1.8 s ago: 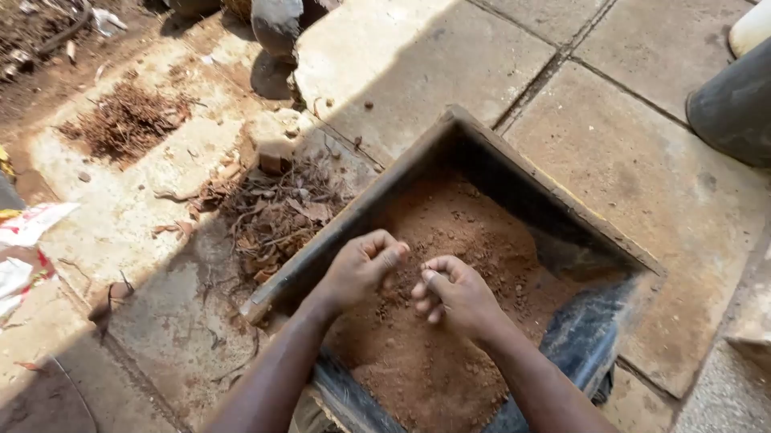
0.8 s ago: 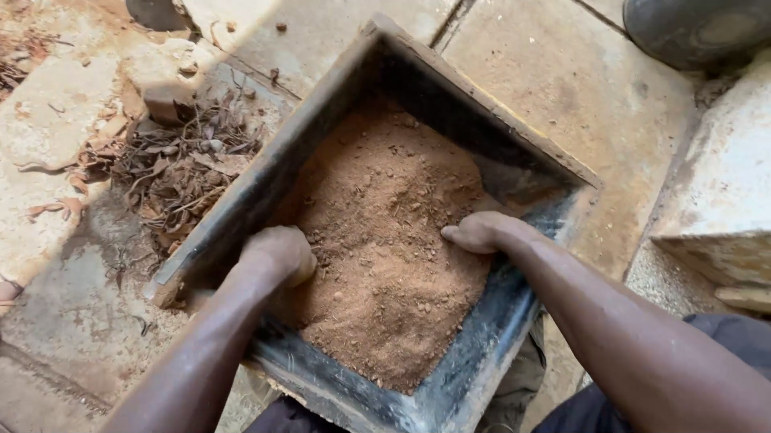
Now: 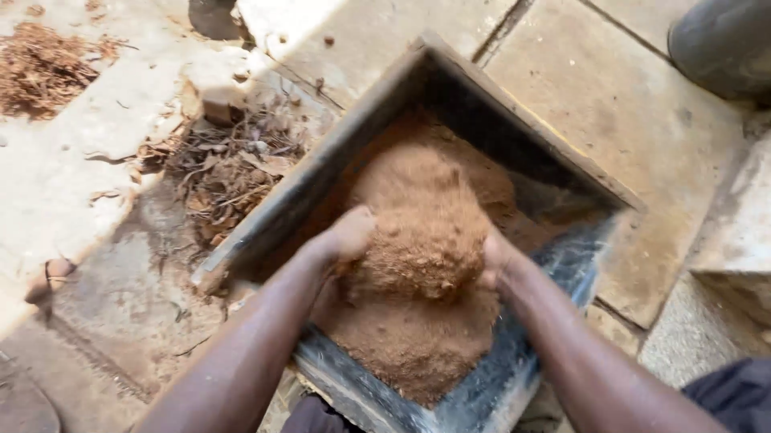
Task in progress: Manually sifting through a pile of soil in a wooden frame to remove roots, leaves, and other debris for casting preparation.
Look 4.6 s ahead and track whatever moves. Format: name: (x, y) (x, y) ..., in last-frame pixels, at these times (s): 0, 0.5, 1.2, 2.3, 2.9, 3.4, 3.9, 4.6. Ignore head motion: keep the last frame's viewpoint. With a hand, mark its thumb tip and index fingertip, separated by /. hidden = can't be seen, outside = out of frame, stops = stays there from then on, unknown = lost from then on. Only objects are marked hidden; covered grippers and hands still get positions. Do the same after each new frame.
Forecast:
left hand: (364, 198)/(360, 210) (349, 189)/(346, 222) (358, 216)/(341, 223) (340, 279)/(325, 285) (362, 206)/(362, 218) (343, 180)/(334, 184) (310, 283)/(296, 269) (344, 254)/(350, 262)
right hand: (428, 244)/(426, 238) (449, 297)/(455, 255) (439, 236)/(435, 217) (396, 348)/(411, 333) (432, 242)/(426, 243) (437, 343)/(431, 334) (417, 308)/(411, 322) (427, 285)/(415, 281)

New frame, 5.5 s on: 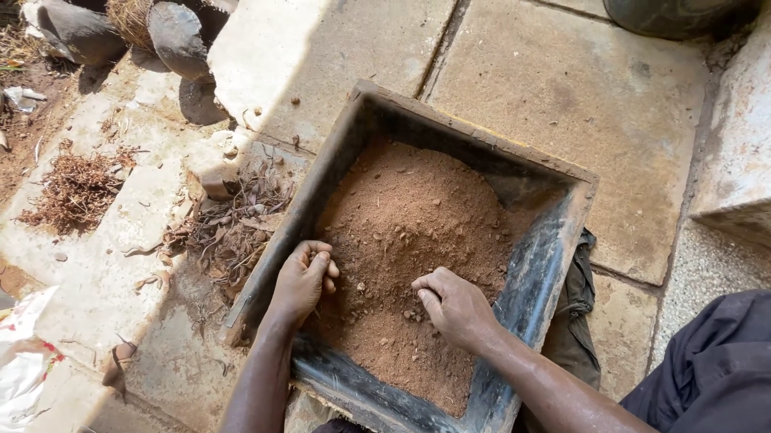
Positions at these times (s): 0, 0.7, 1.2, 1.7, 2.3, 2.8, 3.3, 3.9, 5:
left hand: (328, 253)/(331, 250) (352, 267)/(344, 280) (346, 263)/(346, 250) (356, 285)/(348, 269) (351, 283)/(339, 258) (351, 256)/(338, 256) (338, 262)/(340, 253) (321, 275)/(330, 266) (363, 246)/(350, 277)
right hand: (426, 294)/(416, 292) (416, 280)/(420, 243) (459, 243)/(456, 219) (401, 234)/(390, 220) (435, 241)/(456, 261) (465, 244)/(466, 235) (443, 272)/(440, 276) (457, 313)/(465, 313) (450, 267)/(475, 281)

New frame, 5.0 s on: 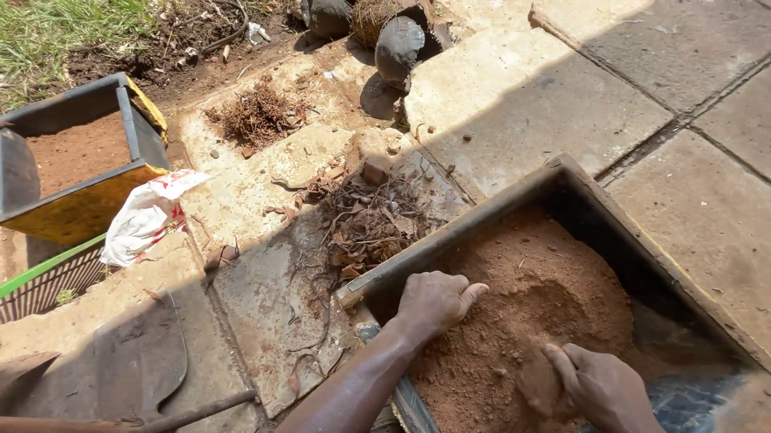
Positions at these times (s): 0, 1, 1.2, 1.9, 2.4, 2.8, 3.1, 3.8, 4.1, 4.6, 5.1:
pile of reddish-brown soil: (520, 322) (501, 317) (501, 320) (477, 334) (526, 323) (513, 313) (510, 335) (510, 335) (510, 335) (501, 332) (501, 324)
left hand: (486, 286)/(454, 304) (436, 285)/(436, 295) (459, 290)/(456, 266) (454, 291)/(439, 291) (470, 291)/(468, 288) (453, 287)/(459, 291) (423, 301)/(418, 296) (512, 327)/(528, 321) (463, 269)/(474, 264) (420, 240)/(427, 233) (418, 248)/(425, 242)
right hand: (552, 352)/(565, 380) (524, 349)/(534, 347) (513, 342)/(531, 332) (515, 293)/(522, 273) (560, 294)/(576, 326) (524, 336)/(529, 327) (520, 337)/(511, 309) (531, 337)/(540, 290) (534, 325)/(534, 301) (406, 369)/(403, 336) (405, 308)/(413, 299)

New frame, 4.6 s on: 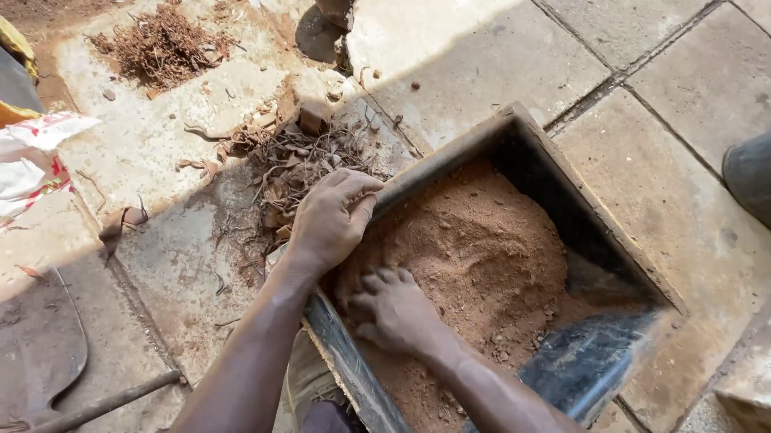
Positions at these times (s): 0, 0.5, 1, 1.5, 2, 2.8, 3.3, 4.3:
pile of reddish-brown soil: (455, 283) (455, 275) (436, 276) (437, 292) (437, 284) (447, 280) (451, 277) (459, 276)
left hand: (374, 193)/(382, 185) (372, 202)/(380, 195) (366, 191)/(373, 183) (361, 190)/(364, 183) (358, 187)/(361, 181) (372, 200)/(379, 194) (420, 215)/(427, 194) (438, 222)/(437, 210)
right hand: (362, 328)/(356, 295) (357, 267)/(365, 257) (480, 264)/(462, 252) (421, 200)/(431, 163) (457, 223)/(446, 208) (478, 227)/(492, 248) (460, 244)/(451, 235) (506, 222)/(508, 215)

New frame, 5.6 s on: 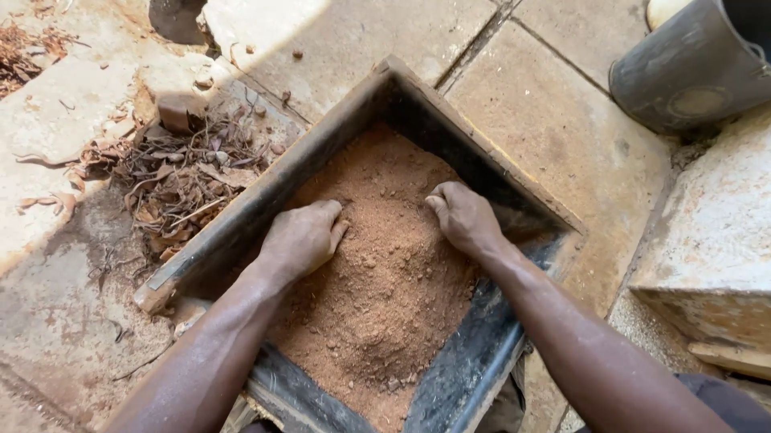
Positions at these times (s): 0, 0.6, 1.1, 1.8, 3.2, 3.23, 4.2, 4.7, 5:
left hand: (344, 227)/(330, 229) (389, 261)/(383, 227) (369, 245)/(370, 234) (349, 225)/(366, 206) (358, 219)/(351, 219) (358, 219)/(351, 219) (341, 222)/(336, 219) (341, 225)/(338, 223) (319, 236)/(316, 235)
right hand: (430, 202)/(433, 203) (464, 239)/(483, 243) (456, 277)/(467, 280) (427, 283)/(436, 268) (395, 311)/(383, 302) (396, 313)/(382, 301) (361, 297)/(363, 292) (342, 224)/(353, 224) (315, 225)/(313, 223)

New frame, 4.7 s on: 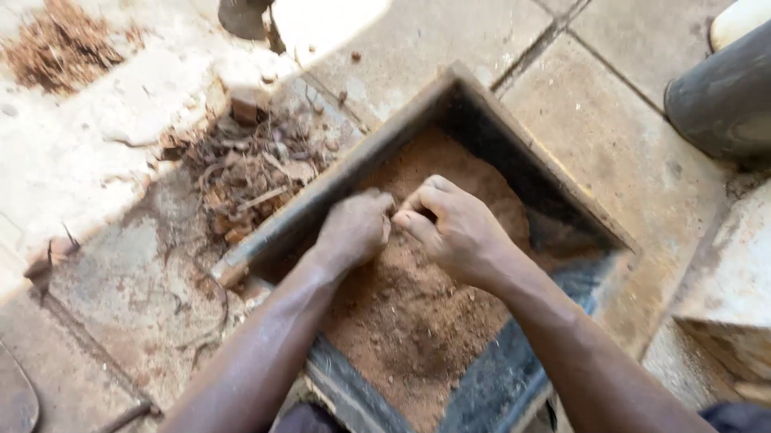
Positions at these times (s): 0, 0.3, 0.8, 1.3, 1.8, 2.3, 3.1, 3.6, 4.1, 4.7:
left hand: (387, 222)/(383, 220) (368, 231)/(363, 231) (329, 267)/(335, 274) (351, 284)/(339, 286) (356, 292)/(352, 288) (345, 269)/(340, 264) (338, 268)/(340, 265) (358, 248)/(353, 237) (372, 261)/(369, 245) (387, 230)/(377, 238)
right hand: (402, 219)/(410, 220) (380, 218)/(375, 216) (385, 301)/(369, 286) (486, 264)/(501, 266) (454, 279)/(461, 267) (434, 334)/(451, 315) (451, 278)/(448, 250) (430, 232)/(440, 215) (436, 270)/(436, 255) (404, 275)/(407, 263)

